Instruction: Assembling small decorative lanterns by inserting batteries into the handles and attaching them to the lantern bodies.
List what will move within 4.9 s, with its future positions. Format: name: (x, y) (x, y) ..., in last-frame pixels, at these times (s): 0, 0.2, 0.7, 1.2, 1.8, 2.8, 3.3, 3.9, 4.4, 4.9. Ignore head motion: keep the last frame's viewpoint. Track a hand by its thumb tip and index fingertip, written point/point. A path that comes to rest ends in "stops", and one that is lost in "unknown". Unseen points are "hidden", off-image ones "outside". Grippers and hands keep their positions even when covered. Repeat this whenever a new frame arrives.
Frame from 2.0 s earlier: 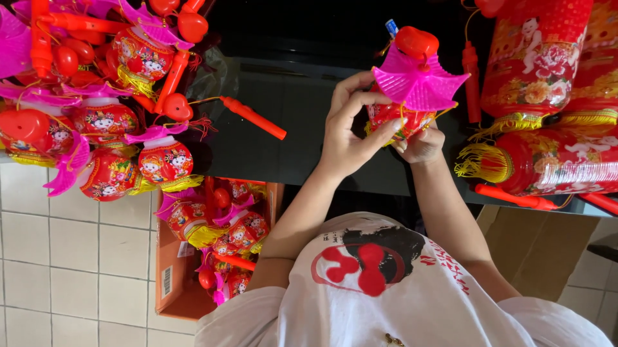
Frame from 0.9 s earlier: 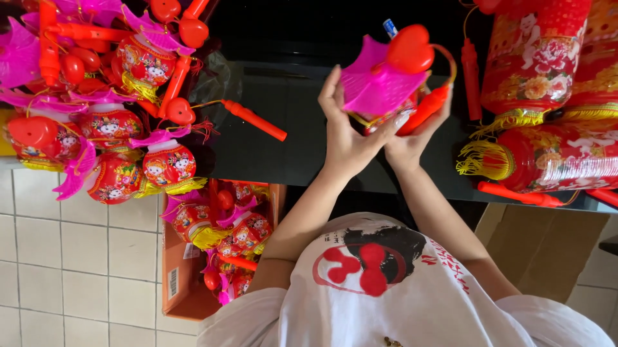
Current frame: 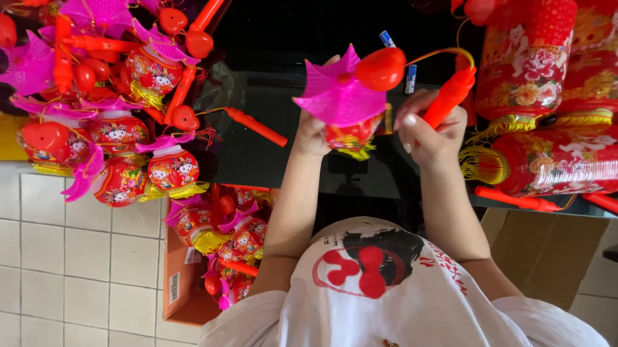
small red lantern with pink roof and yellow tassel: (348, 114) (352, 119) (384, 93) (403, 76) (409, 57) (371, 101) (372, 97) (358, 99) (361, 150) (340, 113)
red plastic lantern handle tube: (448, 98) (457, 86) (446, 74) (468, 79) (460, 69) (460, 93) (426, 92) (434, 100) (424, 154) (425, 99)
left hand: (342, 122)/(333, 66) (343, 115)/(342, 65) (348, 90)/(352, 62) (374, 116)/(372, 67) (410, 114)/(404, 79) (371, 115)/(369, 71) (372, 119)/(363, 71) (364, 138)/(356, 94) (349, 176)/(359, 142) (351, 134)/(344, 99)
right hand: (403, 116)/(405, 112) (405, 104)/(414, 83) (382, 116)/(434, 28) (397, 114)/(423, 55) (390, 96)/(422, 45) (472, 99)/(441, 78) (425, 100)/(426, 79) (414, 110)/(414, 89) (415, 174)/(407, 163) (429, 102)/(420, 86)

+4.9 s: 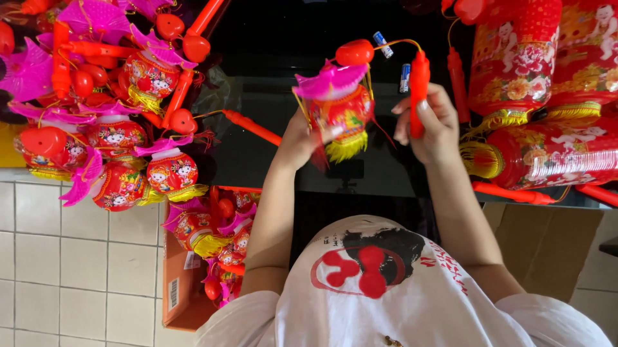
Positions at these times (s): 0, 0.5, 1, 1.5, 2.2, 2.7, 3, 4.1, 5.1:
small red lantern with pink roof and yellow tassel: (339, 108) (326, 95) (294, 72) stops
red plastic lantern handle tube: (419, 98) (399, 99) (405, 101) (385, 96) (391, 97) (388, 94) (389, 96) (387, 99) (360, 91)
left hand: (349, 133)/(341, 99) (339, 101)/(293, 70) (401, 73)/(404, 52) (369, 77)/(378, 66) (366, 77)/(372, 68) (361, 73)/(368, 66) (363, 74)/(369, 67) (359, 74)/(367, 68) (357, 68)/(356, 76)
right hand: (423, 101)/(414, 86) (408, 99)/(401, 82) (418, 100)/(398, 100) (402, 106)/(387, 115) (403, 110)/(403, 106) (400, 108)/(406, 92) (401, 108)/(402, 96) (401, 111)/(398, 101) (375, 55)/(390, 42)

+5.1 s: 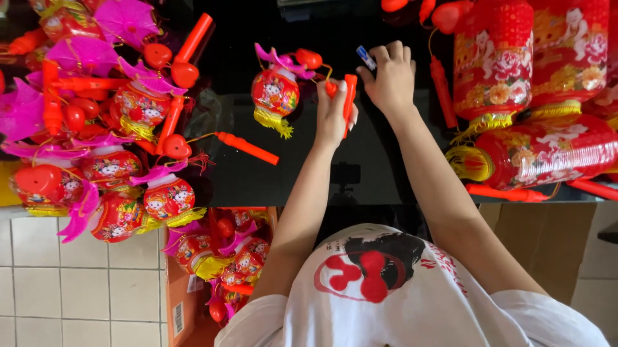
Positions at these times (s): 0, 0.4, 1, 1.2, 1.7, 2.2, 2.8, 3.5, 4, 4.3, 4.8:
red plastic lantern handle tube: (348, 104) (353, 102) (357, 113) (354, 110) (356, 110) (357, 103) (367, 110) (376, 118) (369, 111) (374, 116) (375, 121)
blue and white AA battery: (366, 58) (375, 73) hidden hidden hidden hidden hidden hidden hidden hidden hidden
blue and white AA battery: (392, 90) (392, 90) (392, 90) (392, 90) (378, 85) (362, 89) (356, 95) hidden hidden hidden hidden
left hand: (343, 83)/(343, 90) (349, 94)/(346, 95) (354, 102)/(352, 104) (347, 100)/(348, 102) (350, 100)/(350, 102) (347, 91)/(352, 88) (347, 89)/(351, 78) (364, 96)/(366, 82) (364, 97)/(362, 81) (362, 97)/(364, 86) (365, 101)/(370, 87)
right hand: (360, 67)/(374, 55) (381, 71)/(375, 64) (361, 105)/(360, 85) (377, 84)/(388, 64) (380, 86)/(385, 66) (349, 115)/(359, 112) (355, 112)/(361, 93) (376, 111)/(369, 106) (361, 116)/(361, 99) (365, 118)/(370, 104) (379, 115)/(369, 116)

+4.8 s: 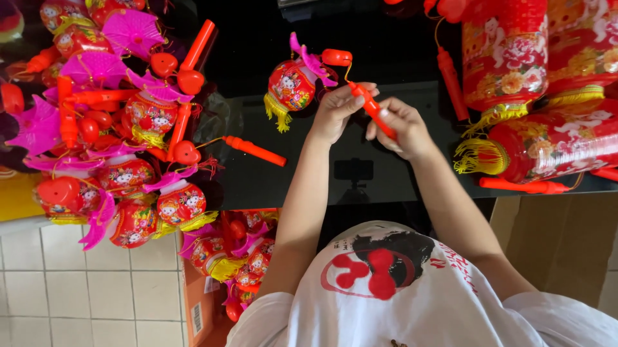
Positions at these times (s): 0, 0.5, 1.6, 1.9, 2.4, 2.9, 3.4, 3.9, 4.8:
small red lantern with pink roof and yellow tassel: (293, 85) (293, 85) (293, 85) (293, 85) (319, 85) (365, 139) (348, 107) (355, 108) (354, 120)
red plastic lantern handle tube: (380, 118) (377, 121) (375, 126) (373, 122) (393, 114) (412, 93) (412, 102) (417, 101) (406, 114)
left hand: (368, 98)/(372, 83) (363, 104)/(369, 87) (364, 109)/(377, 92) (368, 109)/(378, 91) (329, 126)/(310, 55) (354, 171)/(347, 99) (339, 123)/(335, 90) (359, 125)/(340, 81) (344, 123)/(343, 99)
right hand: (383, 111)/(373, 113) (383, 108)/(362, 109) (381, 108)/(361, 128) (380, 109)/(362, 132) (380, 125)/(376, 104) (419, 100)/(398, 83) (423, 86)/(391, 81) (436, 84)/(402, 78) (417, 94)/(399, 87)

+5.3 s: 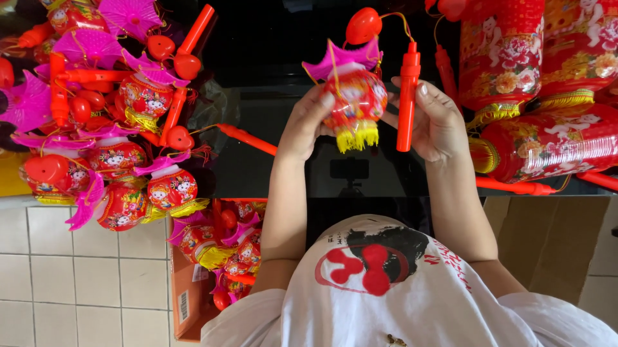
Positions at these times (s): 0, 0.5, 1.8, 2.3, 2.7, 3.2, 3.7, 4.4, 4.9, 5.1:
small red lantern with pink roof and yellow tassel: (353, 96) (342, 75) (341, 111) (346, 103) (304, 69) stops
red plastic lantern handle tube: (408, 106) (403, 106) (407, 130) (398, 116) (403, 118) (395, 101) (397, 105) (396, 105) stops
left hand: (332, 97)/(342, 89) (307, 74)/(355, 74) (357, 150)/(333, 95) (327, 105)/(300, 89) (407, 117)/(386, 102) (378, 78)/(387, 68) (368, 86)/(375, 75) stops
right hand: (419, 83)/(400, 79) (414, 80)/(384, 86) (411, 137)/(411, 112) (404, 99)/(380, 92) (407, 112)/(399, 102) (401, 114)/(404, 103) (406, 115)/(412, 104) (412, 114)/(410, 105) (399, 121)/(409, 110) (394, 125)/(426, 89)

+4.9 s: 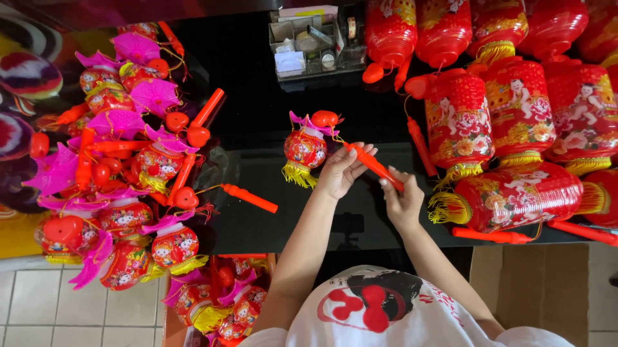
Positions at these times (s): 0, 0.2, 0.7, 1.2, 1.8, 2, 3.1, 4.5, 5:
red plastic lantern handle tube: (380, 170) (379, 171) (362, 172) (353, 166) (386, 145) (359, 170) (362, 124) (361, 171) (363, 167)
blue and white AA battery: hidden hidden hidden hidden (346, 164) (347, 156) (354, 117) (358, 121) (358, 121)
blue and white AA battery: hidden hidden (350, 154) (351, 159) (353, 164) (351, 158) (366, 116) (368, 121) (368, 121)
left hand: (356, 150)/(363, 142) (354, 151)/(360, 142) (343, 141)/(354, 141) (344, 140)/(358, 144) (339, 139)/(354, 140) (341, 141)/(356, 142) (325, 137)/(330, 131) (341, 148)/(342, 139) (341, 147)/(340, 141)
right hand: (383, 179)/(390, 170) (378, 184)/(401, 154) (369, 187)/(367, 187) (344, 169)/(357, 171) (371, 148)/(380, 146) (349, 171)/(360, 157) (355, 129)/(375, 111) (357, 175)/(364, 174) (363, 172)/(371, 172)

